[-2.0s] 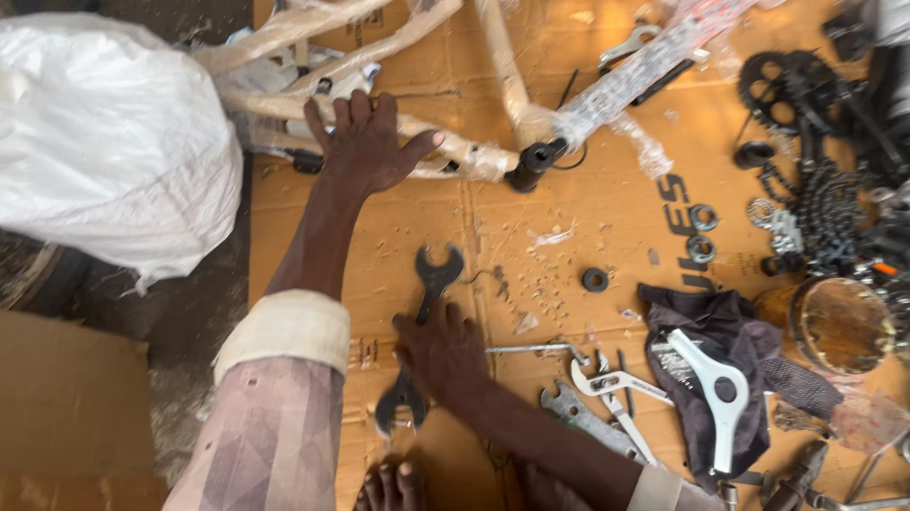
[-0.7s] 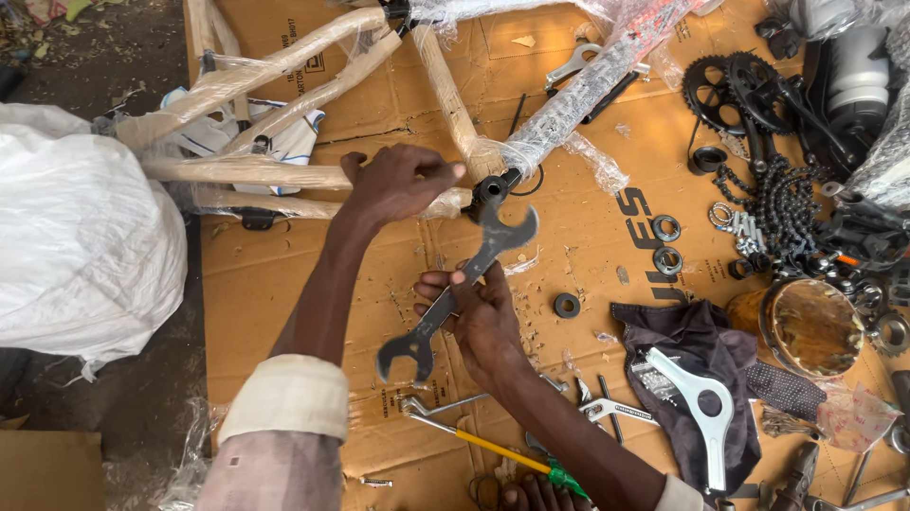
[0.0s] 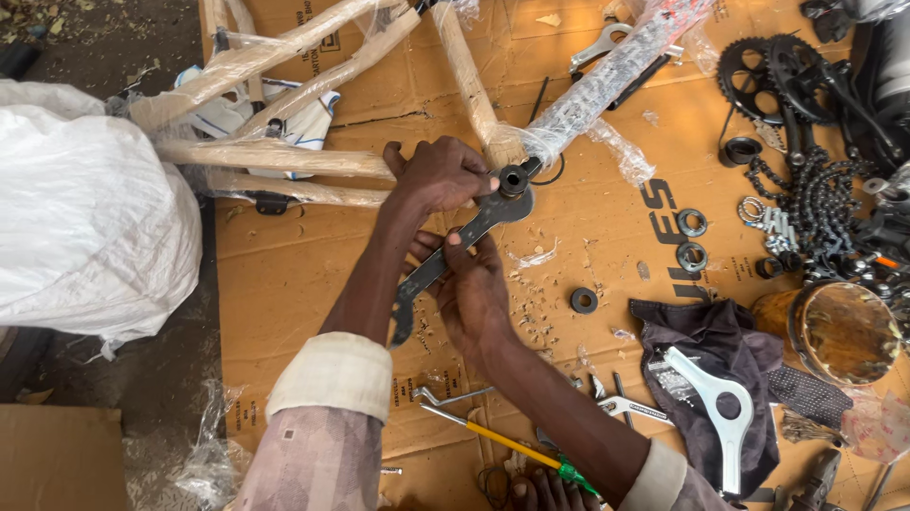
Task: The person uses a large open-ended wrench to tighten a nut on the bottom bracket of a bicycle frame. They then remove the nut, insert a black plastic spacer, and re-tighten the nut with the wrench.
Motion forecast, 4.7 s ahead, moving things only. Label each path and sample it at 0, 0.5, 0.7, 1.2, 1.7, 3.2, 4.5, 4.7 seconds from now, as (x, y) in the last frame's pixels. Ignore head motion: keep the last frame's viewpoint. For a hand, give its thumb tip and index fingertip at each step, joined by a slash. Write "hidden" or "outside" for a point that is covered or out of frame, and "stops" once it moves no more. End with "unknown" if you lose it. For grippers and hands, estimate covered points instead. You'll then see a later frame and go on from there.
large black double open-ended wrench: (452, 250) (457, 254) (452, 252) (495, 284) (570, 92) (468, 280) (678, 159) (570, 287)
left hand: (495, 193)/(485, 194) (494, 188)/(482, 195) (493, 185)/(484, 191) (501, 194)/(488, 201) (507, 225)/(483, 206) (491, 190)/(482, 192) (501, 216)/(490, 181) (484, 202)/(483, 178)
right hand: (453, 231)/(450, 227) (454, 239)/(456, 235) (448, 235)/(451, 229) (490, 252)/(488, 248) (544, 129)/(554, 121) (477, 238)/(477, 237) (615, 160)/(618, 162) (554, 244)/(551, 241)

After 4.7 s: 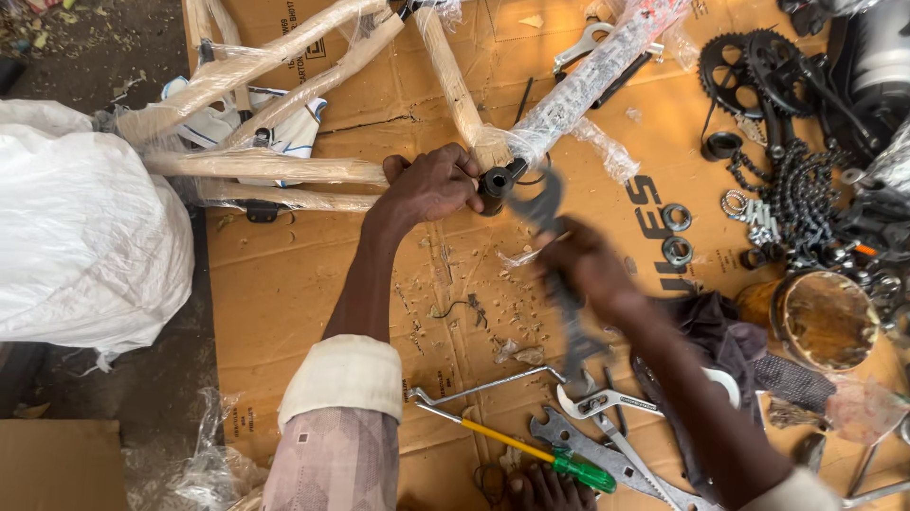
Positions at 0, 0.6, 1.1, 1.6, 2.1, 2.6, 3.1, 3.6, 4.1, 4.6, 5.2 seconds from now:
large black double open-ended wrench: (560, 284) (484, 287) (491, 283) (499, 281) (538, 289) (491, 288) (501, 286) (554, 108) (617, 184) (476, 278) (493, 280)
left hand: (473, 203)/(472, 180) (479, 205)/(470, 191) (485, 199)/(475, 188) (485, 202)/(475, 187) (491, 216)/(480, 186) (478, 209)/(477, 194) (479, 211)/(478, 196) (503, 241)/(483, 178) (494, 227)/(481, 178) (478, 195)/(466, 195) (476, 192)/(467, 182)
right hand: (543, 243)/(540, 239) (488, 240)/(482, 242) (491, 235)/(486, 241) (496, 233)/(494, 241) (525, 235)/(519, 255) (489, 230)/(488, 248) (496, 230)/(500, 249) (522, 174)/(548, 154) (569, 158)/(581, 168) (482, 220)/(472, 233) (492, 222)/(487, 240)

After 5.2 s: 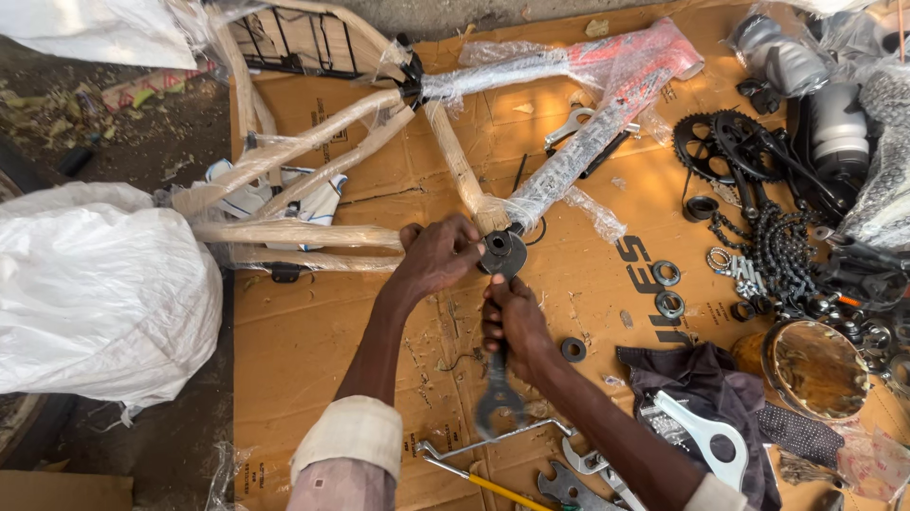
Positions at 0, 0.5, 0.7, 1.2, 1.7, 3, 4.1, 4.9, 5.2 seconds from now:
large black double open-ended wrench: (498, 334) (583, 214) (565, 188) (596, 151) (471, 329) (469, 326) (566, 299) (427, 312) (431, 307)
left hand: (479, 251)/(471, 243) (502, 308)/(481, 255) (507, 308)/(482, 257) (490, 277)/(485, 248) (478, 237)/(472, 243) (485, 219)/(469, 237) (482, 254)/(474, 246) (484, 241)/(478, 252) (485, 234)/(466, 259)
right hand: (495, 278)/(491, 296) (520, 242)/(541, 238) (521, 234)/(558, 216) (533, 197)/(568, 183) (479, 282)/(473, 286) (471, 286)/(473, 292) (542, 271)/(536, 272) (453, 279)/(454, 269) (455, 275)/(455, 267)

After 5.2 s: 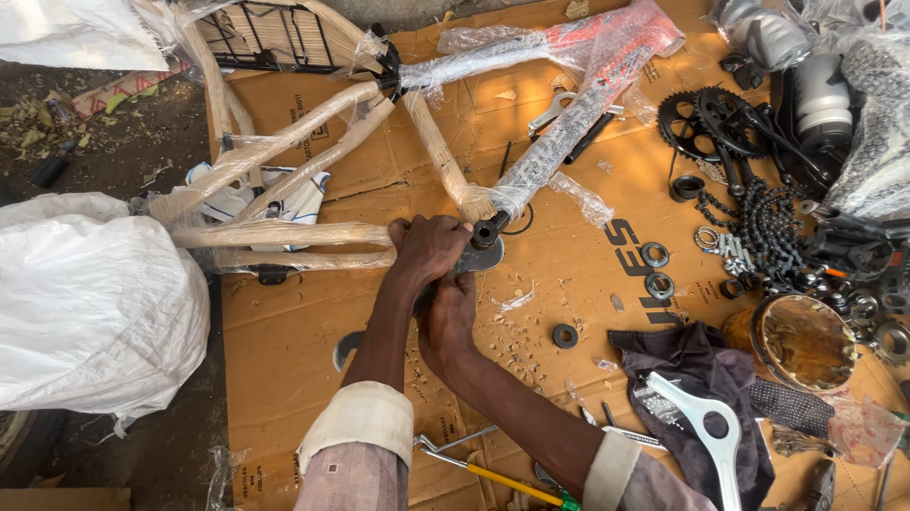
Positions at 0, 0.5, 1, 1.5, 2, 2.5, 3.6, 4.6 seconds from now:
large black double open-ended wrench: (422, 301) (417, 299) (520, 321) (569, 192) (580, 281) (474, 328) (442, 312) (448, 315)
left hand: (473, 225)/(456, 251) (477, 223)/(461, 243) (428, 226)/(404, 259) (431, 226)/(411, 258) (444, 224)/(413, 242) (461, 218)/(441, 241) (462, 236)/(440, 251) (462, 236)/(442, 247)
right hand: (445, 267)/(445, 259) (435, 276)/(442, 265) (496, 268)/(506, 293) (526, 238)/(544, 225) (529, 262)/(534, 263) (462, 297)/(459, 283) (442, 271)/(445, 272) (452, 267)/(449, 272)

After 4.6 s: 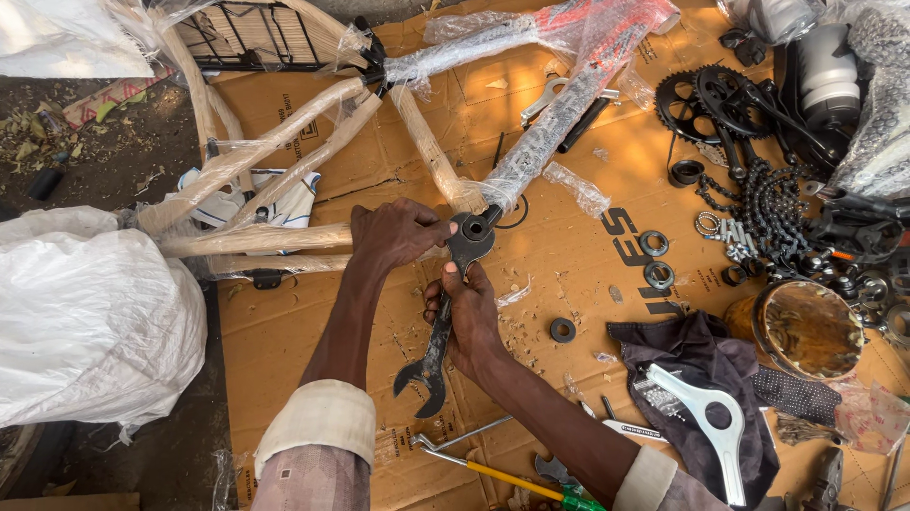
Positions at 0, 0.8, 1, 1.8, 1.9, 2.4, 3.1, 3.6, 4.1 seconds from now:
large black double open-ended wrench: (445, 312) (504, 322) (532, 314) (505, 376) (490, 367) (490, 324) (478, 317) (483, 325) (537, 302)
left hand: (457, 232)/(438, 243) (425, 220)/(413, 239) (426, 225)/(414, 243) (435, 213)/(420, 226) (440, 211)/(423, 225) (471, 276)/(450, 234) (466, 270)/(442, 233) (385, 253)/(374, 247) (383, 248)/(376, 250)
right hand: (447, 263)/(444, 269) (466, 303)/(488, 296) (493, 313)/(512, 300) (499, 345)/(487, 353) (484, 338)/(477, 330) (479, 293)/(479, 294) (471, 283)/(468, 291) (449, 312)/(476, 311) (504, 318)/(524, 300)

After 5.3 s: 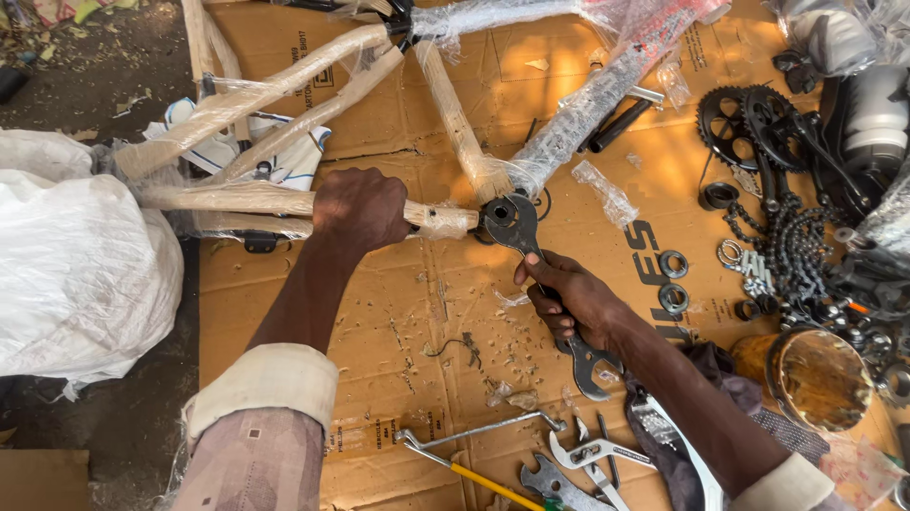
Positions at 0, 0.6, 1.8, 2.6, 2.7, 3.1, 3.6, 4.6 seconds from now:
large black double open-ended wrench: (553, 298) (548, 302) (524, 324) (525, 306) (572, 250) (561, 154) stops
right hand: (533, 254)/(522, 286) (530, 255)/(521, 288) (515, 272)/(510, 304) (498, 265)/(485, 267) (519, 225)/(514, 242) (507, 191)/(528, 189) (501, 186)/(527, 185) (505, 194)/(522, 193)

